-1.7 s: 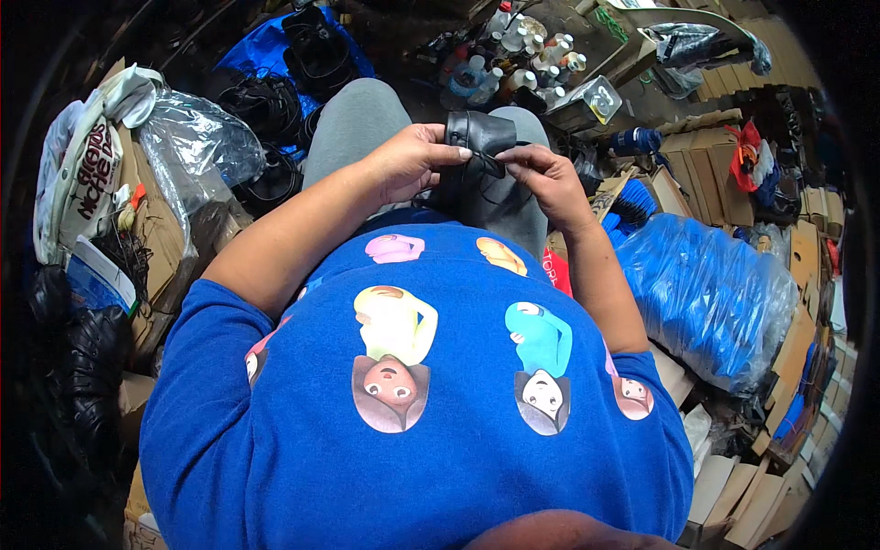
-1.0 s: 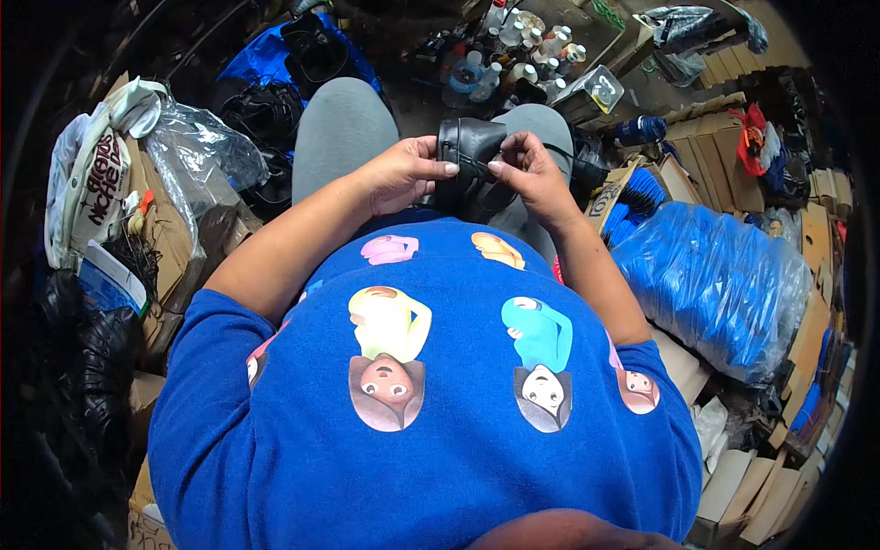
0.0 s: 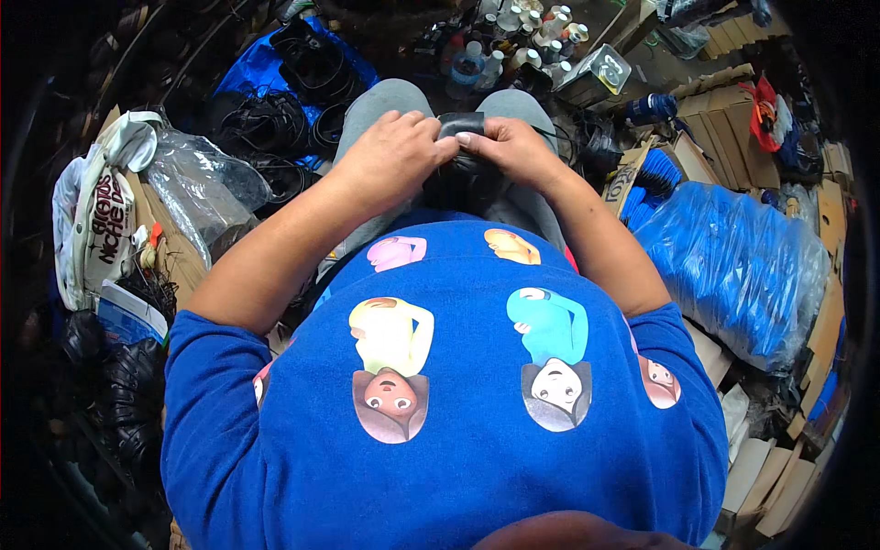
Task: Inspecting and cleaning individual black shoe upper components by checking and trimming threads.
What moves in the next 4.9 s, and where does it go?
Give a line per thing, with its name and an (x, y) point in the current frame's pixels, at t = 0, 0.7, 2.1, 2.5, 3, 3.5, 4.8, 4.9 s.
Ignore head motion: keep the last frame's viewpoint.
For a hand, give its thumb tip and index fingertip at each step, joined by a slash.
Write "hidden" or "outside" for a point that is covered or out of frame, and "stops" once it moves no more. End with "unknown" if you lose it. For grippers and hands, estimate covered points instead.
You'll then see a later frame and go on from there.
left hand: (427, 154)/(439, 147) (406, 168)/(416, 162) (439, 133)/(442, 140) (453, 124)/(477, 139) (455, 127)/(485, 134) (445, 123)/(468, 134) (453, 125)/(476, 137) (454, 125)/(476, 138)
right hand: (459, 137)/(462, 148) (448, 147)/(467, 164) (512, 170)/(517, 153) (587, 122)/(589, 123) (553, 113)/(549, 107) (531, 139)/(522, 128) (492, 160)/(472, 146) (491, 160)/(472, 148)

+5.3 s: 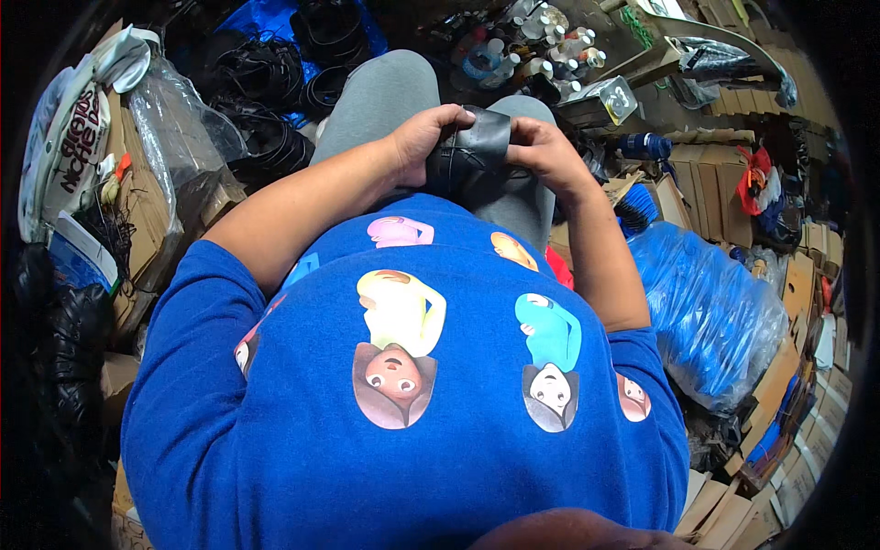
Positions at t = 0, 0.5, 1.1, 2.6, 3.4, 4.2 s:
left hand: (470, 115)/(484, 132) (466, 110)/(480, 128) (457, 146)/(442, 152) (450, 149)/(476, 105) (449, 148)/(473, 106) (441, 147)/(467, 103)
right hand: (499, 152)/(487, 137) (475, 151)/(474, 142) (678, 137)/(661, 121) (496, 162)/(505, 172) (510, 178)/(492, 175) (495, 160)/(501, 152)

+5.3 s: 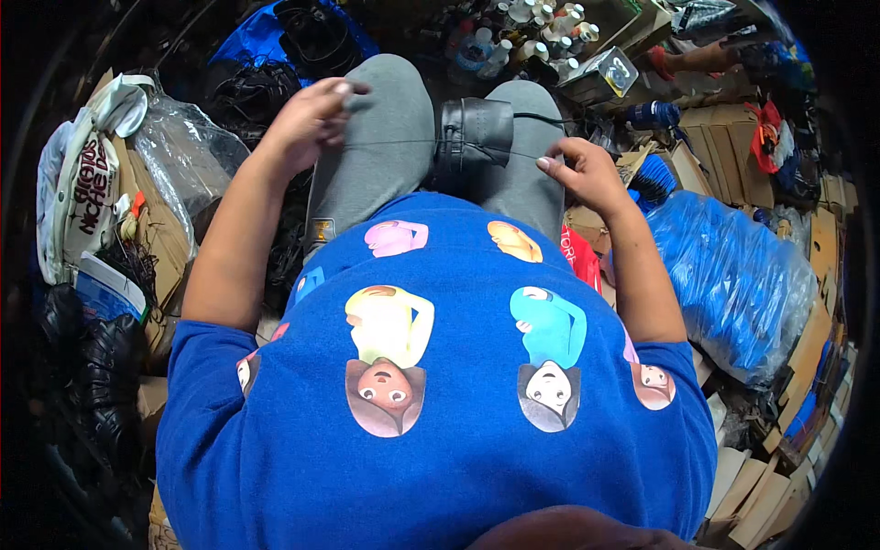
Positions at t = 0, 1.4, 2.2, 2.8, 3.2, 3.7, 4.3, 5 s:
black leather shoe upper: (472, 142) (490, 142) (489, 131) (490, 131) (489, 129) (490, 132) (486, 129) (475, 130)
left hand: (350, 87)/(367, 89) (475, 142)/(493, 90) (477, 126)/(486, 84) (473, 123)/(486, 80) (474, 125)/(486, 81) (477, 126)/(489, 83) (474, 117)/(486, 75) (438, 125)/(452, 115)
right hand: (541, 167)/(554, 167) (532, 185)/(528, 176) (540, 167)/(537, 159) (533, 151)/(529, 143) (528, 150)/(523, 141) (524, 152)/(515, 143) (504, 144)/(504, 132) (515, 148)/(494, 134)

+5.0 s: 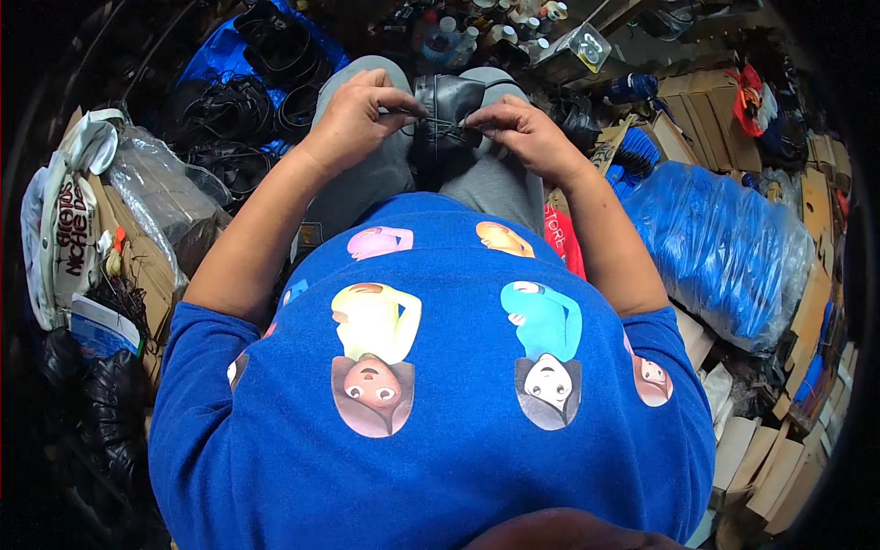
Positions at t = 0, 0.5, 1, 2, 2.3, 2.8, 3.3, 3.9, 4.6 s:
left hand: (406, 121)/(419, 109) (409, 119)/(425, 113) (411, 120)/(425, 114) (413, 128)/(419, 114) (425, 115)/(426, 103) (400, 114)/(409, 108) (368, 124)/(384, 118) (274, 53)/(293, 64) (411, 105)/(422, 62)
right hand: (489, 135)/(465, 124) (488, 133)/(467, 125) (474, 135)/(457, 123) (455, 142)/(449, 123) (451, 121)/(451, 113) (474, 122)/(476, 119) (479, 122)/(469, 119) (559, 50)/(531, 56) (494, 132)/(487, 123)

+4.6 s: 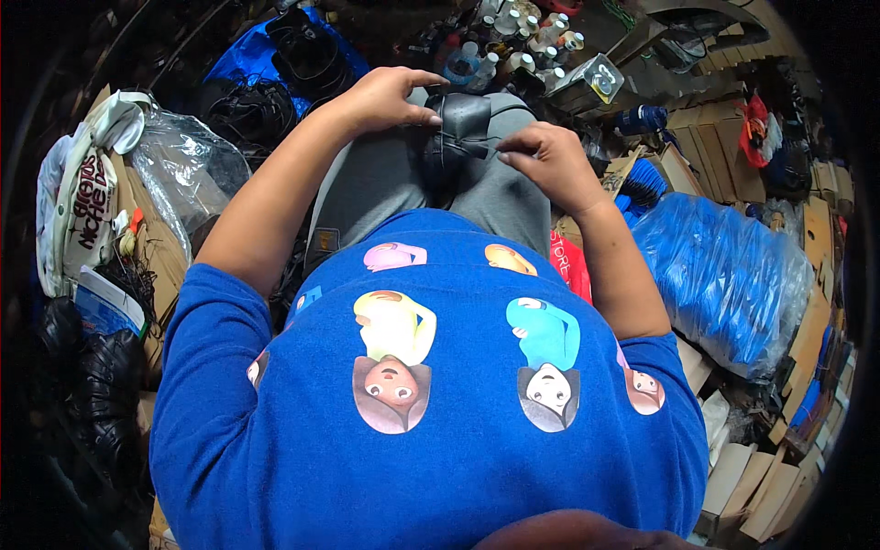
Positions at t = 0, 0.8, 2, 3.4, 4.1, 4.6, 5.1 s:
left hand: (432, 124)/(445, 84) (440, 125)/(457, 85) (424, 133)/(433, 124) (442, 136)/(443, 126) (404, 151)/(413, 147) (321, 65)/(338, 74) (413, 113)/(417, 85)
right hand: (508, 155)/(502, 146) (488, 145)/(483, 138) (491, 148)/(477, 138) (466, 140)/(467, 134) (497, 158)/(488, 150) (546, 73)/(531, 75) (528, 139)/(519, 123)

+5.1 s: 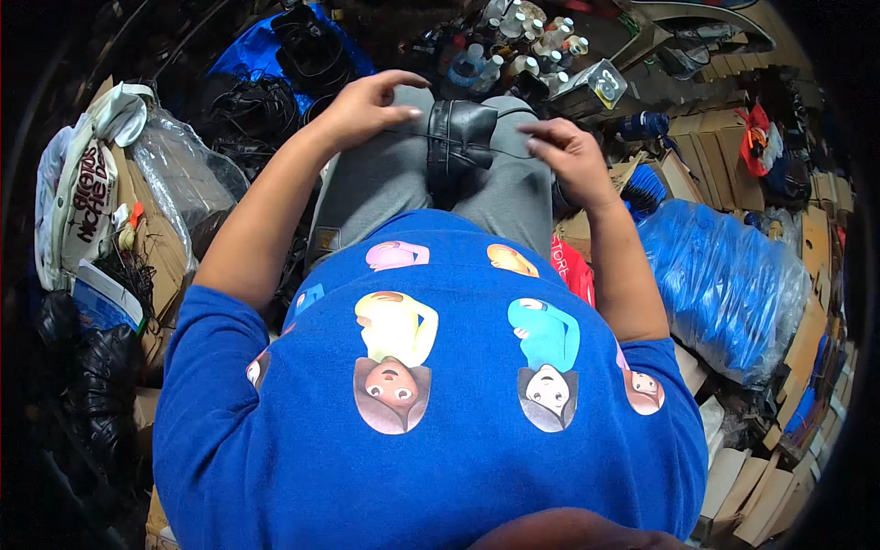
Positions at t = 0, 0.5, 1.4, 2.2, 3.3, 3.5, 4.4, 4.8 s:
left hand: (419, 114)/(424, 86) (446, 131)/(458, 94) (458, 132)/(467, 89) (427, 136)/(442, 128) (429, 141)/(447, 131) (441, 143)/(451, 133) (430, 138)/(440, 134) (332, 136)/(334, 130)
right hand: (532, 143)/(524, 127) (507, 152)/(500, 142) (489, 152)/(486, 144) (497, 155)/(480, 141) (485, 154)/(472, 135) (480, 154)/(467, 135) (482, 145)/(480, 137) (528, 151)/(528, 146)

